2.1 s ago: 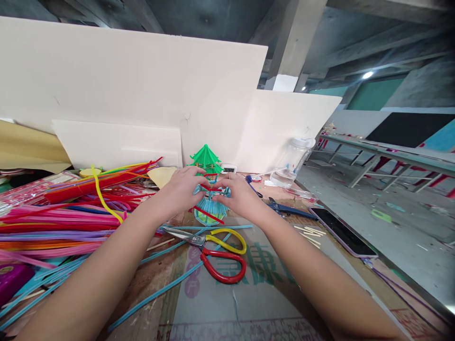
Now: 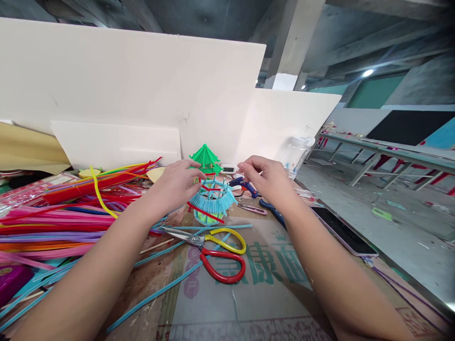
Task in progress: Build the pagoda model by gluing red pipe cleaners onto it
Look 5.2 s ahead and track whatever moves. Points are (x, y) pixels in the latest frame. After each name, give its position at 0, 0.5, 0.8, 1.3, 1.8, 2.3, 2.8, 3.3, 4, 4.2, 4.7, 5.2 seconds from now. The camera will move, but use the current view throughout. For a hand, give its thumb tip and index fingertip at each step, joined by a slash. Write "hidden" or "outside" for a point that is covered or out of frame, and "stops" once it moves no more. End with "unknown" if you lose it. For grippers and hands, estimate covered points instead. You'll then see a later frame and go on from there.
left hand: (201, 182)/(205, 180) (202, 183)/(207, 181) (204, 185)/(207, 183) (203, 186)/(206, 187) (203, 186)/(206, 188) (204, 186)/(207, 188) (204, 187)/(207, 188) (204, 187)/(206, 188) (200, 186)/(209, 177) (209, 190)/(200, 164) (204, 193)/(203, 171) (200, 187)/(201, 176)
right hand: (239, 165)/(239, 173) (234, 171)/(232, 175) (217, 185)/(214, 185) (215, 188)/(214, 189) (214, 189)/(214, 190) (214, 188)/(215, 191) (220, 187)/(210, 190) (219, 189)/(210, 192) (226, 176)/(231, 180) (234, 177)/(229, 173) (231, 192)/(228, 189) (232, 193)/(232, 192)

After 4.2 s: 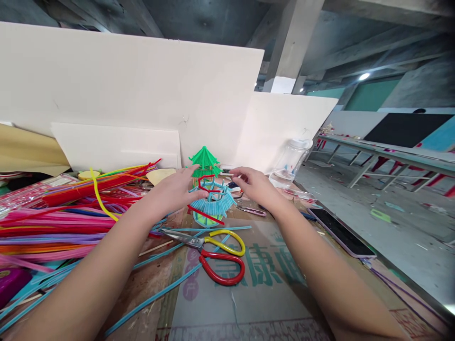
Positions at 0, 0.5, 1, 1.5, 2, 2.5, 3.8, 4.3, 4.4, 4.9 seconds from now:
light blue pipe cleaner pagoda model: (211, 203) (212, 200) (212, 198) (213, 195) (218, 180) (212, 194) (210, 193) stops
short red pipe cleaner: (207, 216) (207, 216) (207, 216) (207, 216) (207, 216) (207, 216) (215, 170) (224, 173) (235, 174) (228, 183)
left hand: (209, 192)/(199, 166) (203, 195)/(203, 173) (199, 189)/(200, 178) (202, 196)/(199, 175) (203, 185)/(201, 155) (201, 185)/(199, 179) (214, 168)/(211, 171) (201, 172)/(203, 172) (202, 177)/(204, 172) (203, 191)/(199, 170)
right hand: (233, 178)/(228, 175) (230, 193)/(227, 191) (231, 195)/(231, 194) (226, 188)/(219, 179) (237, 174)/(231, 160) (227, 185)/(224, 178) (221, 169)/(217, 171) (229, 173)/(227, 174) (227, 178)/(223, 178) (219, 183)/(218, 188)

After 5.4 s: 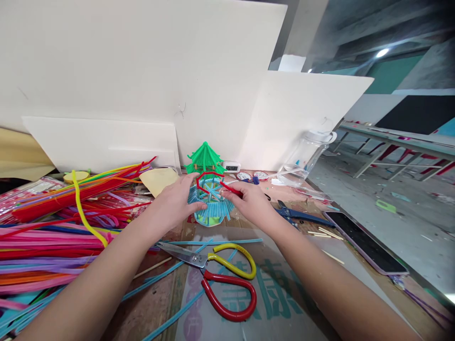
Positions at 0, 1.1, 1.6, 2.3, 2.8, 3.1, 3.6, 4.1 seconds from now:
short red pipe cleaner: (232, 189) (225, 183) (231, 189) stops
left hand: (205, 203)/(198, 174) (203, 184)/(207, 180) (204, 200)/(195, 163) (204, 202)/(196, 170) stops
right hand: (222, 193)/(229, 202) (233, 184)/(220, 182) (222, 191)/(221, 196) (221, 190)/(219, 195) (220, 194)/(221, 198) stops

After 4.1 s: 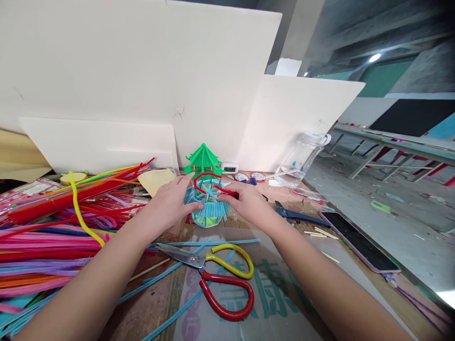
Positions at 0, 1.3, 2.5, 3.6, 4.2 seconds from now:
short red pipe cleaner: (226, 190) (211, 191) stops
left hand: (201, 204)/(193, 174) (199, 185)/(206, 186) (204, 188)/(205, 187) stops
right hand: (218, 196)/(220, 202) (223, 190)/(214, 191) stops

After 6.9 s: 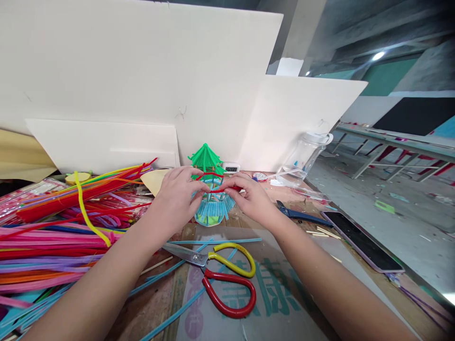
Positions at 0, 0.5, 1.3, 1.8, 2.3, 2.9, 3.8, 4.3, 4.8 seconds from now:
short red pipe cleaner: (219, 189) (217, 191) (218, 191) (218, 192) (223, 191) (229, 189) (230, 173) (224, 159) (193, 123)
scissors with red and yellow handles: (209, 265) (209, 265) (209, 265) (209, 265) (209, 265) (209, 265) (209, 265) (201, 262) (224, 229)
left hand: (203, 191)/(209, 192) (201, 191)/(207, 191) (202, 192)/(207, 191) (202, 191)/(207, 192) (217, 196)/(222, 190) (221, 195)/(227, 194) (214, 181)/(213, 188) (206, 175)/(207, 173) (169, 149)/(171, 159)
right hand: (227, 189)/(219, 190) (224, 189)/(220, 191) (226, 191)/(220, 191) (225, 192)/(222, 194) (226, 192)/(224, 194) (229, 190)/(227, 192) (268, 211)/(273, 210) (228, 283)/(212, 261) (225, 242)/(205, 222)

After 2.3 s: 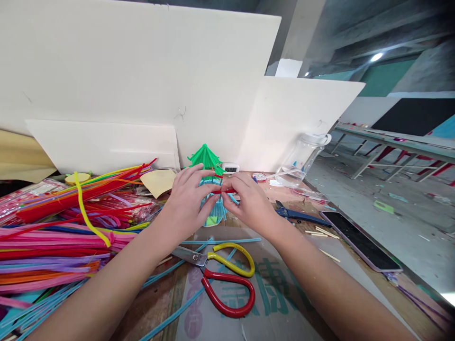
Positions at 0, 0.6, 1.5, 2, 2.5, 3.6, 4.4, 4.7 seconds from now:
short red pipe cleaner: (222, 191) (227, 189) (229, 173) (222, 159) (192, 124) (211, 173) (167, 151) (155, 145)
scissors with red and yellow handles: (209, 265) (209, 265) (209, 265) (201, 262) (223, 229) (233, 214) (231, 243) (230, 248)
left hand: (216, 196)/(221, 190) (220, 195)/(226, 194) (213, 181)/(212, 188) (205, 175)/(206, 173) (168, 150)/(170, 160) (199, 189)/(195, 193) (178, 172)/(173, 179) (157, 152)/(156, 157)
right hand: (225, 192)/(223, 194) (228, 190)/(226, 192) (267, 211)/(272, 210) (227, 282)/(211, 261) (223, 242)/(204, 222) (240, 229)/(210, 204) unknown

